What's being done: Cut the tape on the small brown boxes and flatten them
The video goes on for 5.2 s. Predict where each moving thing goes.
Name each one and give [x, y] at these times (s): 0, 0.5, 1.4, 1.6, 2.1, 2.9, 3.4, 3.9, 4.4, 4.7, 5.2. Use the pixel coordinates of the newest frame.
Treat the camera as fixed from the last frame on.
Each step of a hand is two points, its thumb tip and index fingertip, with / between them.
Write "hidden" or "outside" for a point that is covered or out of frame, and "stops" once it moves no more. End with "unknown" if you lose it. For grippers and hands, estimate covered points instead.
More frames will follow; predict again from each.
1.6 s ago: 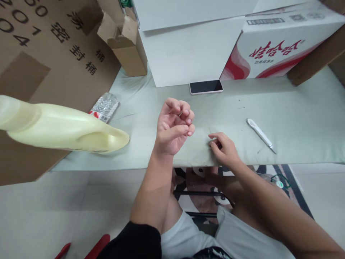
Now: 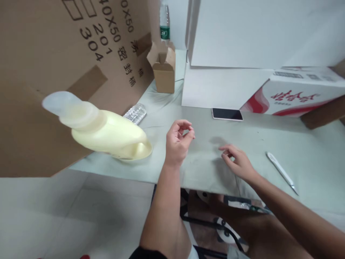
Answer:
small brown cardboard box: [163, 69] [162, 72] [220, 154] [234, 164] [246, 163] [219, 152] [214, 127] [234, 146] [243, 147] stops
white utility knife: [281, 172] [281, 172] [281, 172] [281, 172] [281, 172] [281, 172] [281, 172] [281, 172] [280, 162] outside [317, 206]
left hand: [199, 130]/[190, 127] [178, 133]/[174, 128] [219, 155]/[213, 146] [249, 162]/[246, 151] [260, 143]/[243, 132] [206, 135]/[206, 123] [191, 123]/[195, 130] [222, 144]/[215, 147] [251, 154]/[256, 150] [253, 155]/[258, 151] [249, 156]/[255, 151]
right hand: [222, 154]/[218, 152] [160, 74]/[162, 74] [281, 171]/[265, 171] [284, 184]/[270, 186] [270, 187]/[266, 179] [254, 173]/[247, 162] [284, 184]/[266, 155] [275, 167]/[265, 156] [280, 165]/[277, 159] outside [297, 194]/[296, 194]

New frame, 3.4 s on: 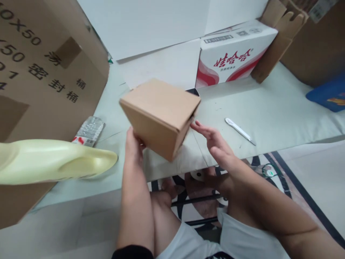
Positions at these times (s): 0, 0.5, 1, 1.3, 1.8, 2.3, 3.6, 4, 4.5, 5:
small brown cardboard box: [160, 117] [195, 125] [211, 125] [207, 126] [196, 128] [200, 128] [198, 122] [200, 118] [200, 123] [191, 135]
white utility knife: [240, 131] [240, 131] [237, 126] [294, 143] [237, 158] [258, 177] [227, 136] stops
left hand: [134, 122]/[148, 126] [175, 130]/[174, 134] [192, 131]/[199, 125] [193, 132]/[200, 126] [192, 133]/[198, 127] [190, 134]/[193, 120] [165, 128]/[171, 118] [173, 131]/[161, 113] [155, 125]/[160, 116] [160, 126]/[157, 124]
right hand: [209, 150]/[197, 128] [210, 136]/[205, 128] [237, 128]/[236, 124] [258, 134]/[267, 130] [224, 154]/[220, 155] [238, 169]/[234, 175] [206, 146]/[204, 137] [218, 129]/[220, 124] [230, 122]/[225, 117] [231, 125]/[229, 122]

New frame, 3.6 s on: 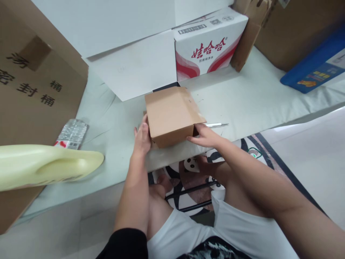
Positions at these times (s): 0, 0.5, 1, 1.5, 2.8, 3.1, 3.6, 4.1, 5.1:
small brown cardboard box: [172, 115] [173, 110] [174, 115] [168, 128] [279, 15] [251, 26] [252, 25] [251, 25] [234, 34]
left hand: [143, 124]/[151, 114] [149, 126]/[136, 110] [132, 122]/[138, 113] [138, 122]/[136, 121] [171, 128]/[175, 128] [165, 126]/[170, 129] [163, 123]/[169, 127] [161, 124]/[167, 123] unknown
right hand: [186, 137]/[185, 129] [195, 120]/[198, 115] [205, 112]/[202, 108] [205, 114]/[205, 112] [276, 44]/[277, 49] [251, 53]/[255, 47] [241, 53]/[248, 49] [256, 35]/[275, 7] unknown

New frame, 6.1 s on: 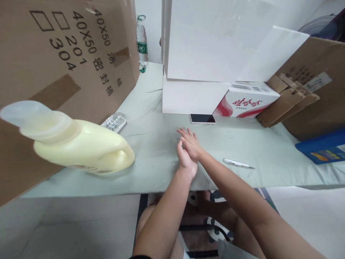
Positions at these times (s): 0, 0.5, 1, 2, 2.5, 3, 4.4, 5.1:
small brown cardboard box: hidden hidden [145, 84] [130, 94] [188, 151] [209, 147] [268, 157] [304, 176]
left hand: [182, 139]/[189, 128] [183, 138]/[189, 128] [174, 141]/[187, 130] [164, 140]/[170, 140] [151, 136]/[151, 128] unknown
right hand: [179, 138]/[175, 132] [180, 142]/[176, 136] [168, 155]/[161, 140] [151, 101]/[149, 102] [233, 180]/[218, 179] [230, 167]/[220, 159] [246, 171]/[226, 155] [249, 170]/[235, 165]

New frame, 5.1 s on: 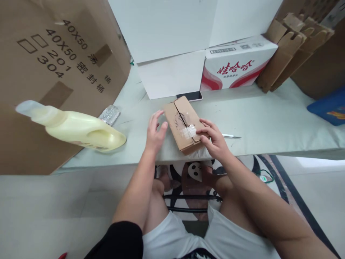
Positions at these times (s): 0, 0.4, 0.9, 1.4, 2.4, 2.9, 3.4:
white utility knife: [230, 136] [230, 128] [229, 115] [223, 139] [220, 146] [210, 145] [233, 152]
left hand: [169, 124]/[168, 117] [189, 137]/[193, 128] [189, 138]/[189, 125] [192, 136]/[192, 126] [188, 135]/[189, 124] [189, 135]/[190, 124] [189, 134]/[188, 121]
right hand: [200, 136]/[195, 135] [214, 129]/[210, 125] [224, 120]/[224, 118] [211, 137]/[213, 136] [211, 141]/[209, 144] [204, 140]/[201, 142] [230, 142]/[224, 147]

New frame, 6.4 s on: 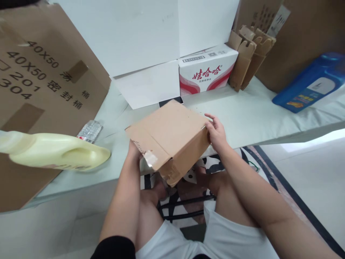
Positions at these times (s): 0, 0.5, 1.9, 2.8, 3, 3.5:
small brown cardboard box: [170, 139] [161, 123] [241, 62] stops
white utility knife: hidden hidden [199, 132] [178, 130] [178, 132] [175, 129]
left hand: [139, 129]/[143, 131] [118, 123]/[129, 117] [144, 119]/[151, 120] [129, 126]/[135, 127] [127, 126]/[133, 128] [114, 99]/[114, 99]
right hand: [204, 122]/[203, 117] [200, 124]/[198, 125] [255, 79]/[257, 78] [181, 125]/[184, 123] [177, 126]/[180, 127] [171, 123]/[177, 129]

